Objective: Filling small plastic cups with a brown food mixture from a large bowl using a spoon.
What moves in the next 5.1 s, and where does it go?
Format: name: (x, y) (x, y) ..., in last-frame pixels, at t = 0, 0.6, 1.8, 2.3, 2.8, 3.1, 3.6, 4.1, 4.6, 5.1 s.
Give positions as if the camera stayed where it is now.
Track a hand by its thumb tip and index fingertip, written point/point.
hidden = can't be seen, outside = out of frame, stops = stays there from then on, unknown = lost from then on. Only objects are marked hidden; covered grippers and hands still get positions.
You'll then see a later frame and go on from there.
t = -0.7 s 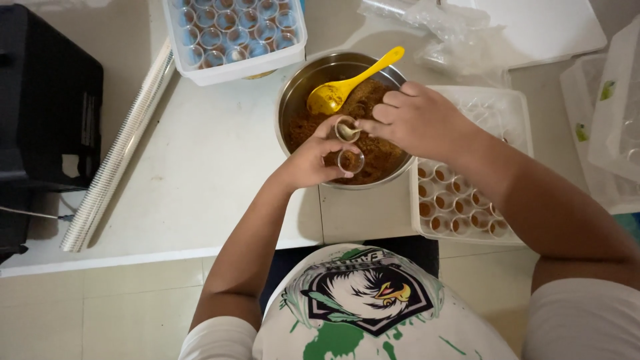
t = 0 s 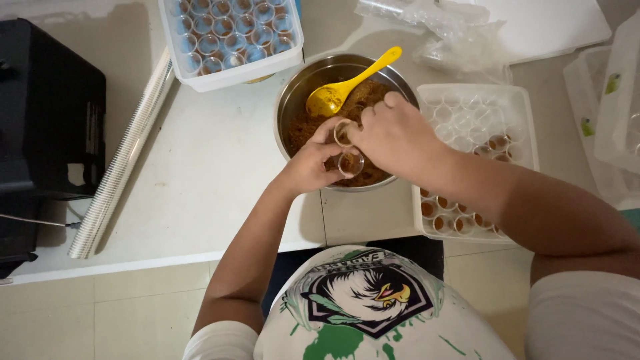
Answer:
small metal spoon: (356, 124) (363, 116) (332, 173) (338, 178) (354, 162) (362, 155) (373, 143) (362, 126) (383, 128) (388, 137)
small clear plastic cup: (345, 132) (339, 128) (342, 131) (346, 127) (363, 127) (325, 120) (309, 112) (318, 115) (311, 111) (307, 109)
small clear plastic cup: (350, 163) (347, 157) (340, 146) (340, 145) (347, 159) (343, 145) (333, 133) (343, 135) (327, 130) (322, 132)
left hand: (347, 178)/(356, 152) (345, 173)/(353, 148) (344, 163)/(350, 145) (346, 163)/(352, 142) (348, 177)/(355, 147) (348, 168)/(348, 139) (341, 150)/(333, 122) (347, 153)/(337, 126) (337, 147)/(334, 124) (332, 148)/(330, 123)
right hand: (368, 139)/(360, 129) (396, 120)/(393, 120) (353, 146)/(362, 154) (355, 142)/(363, 149) (376, 124)/(383, 128) (373, 108)/(373, 107) (389, 141)/(390, 144) (382, 124)/(380, 124) (408, 128)/(403, 130) (411, 136)/(409, 141)

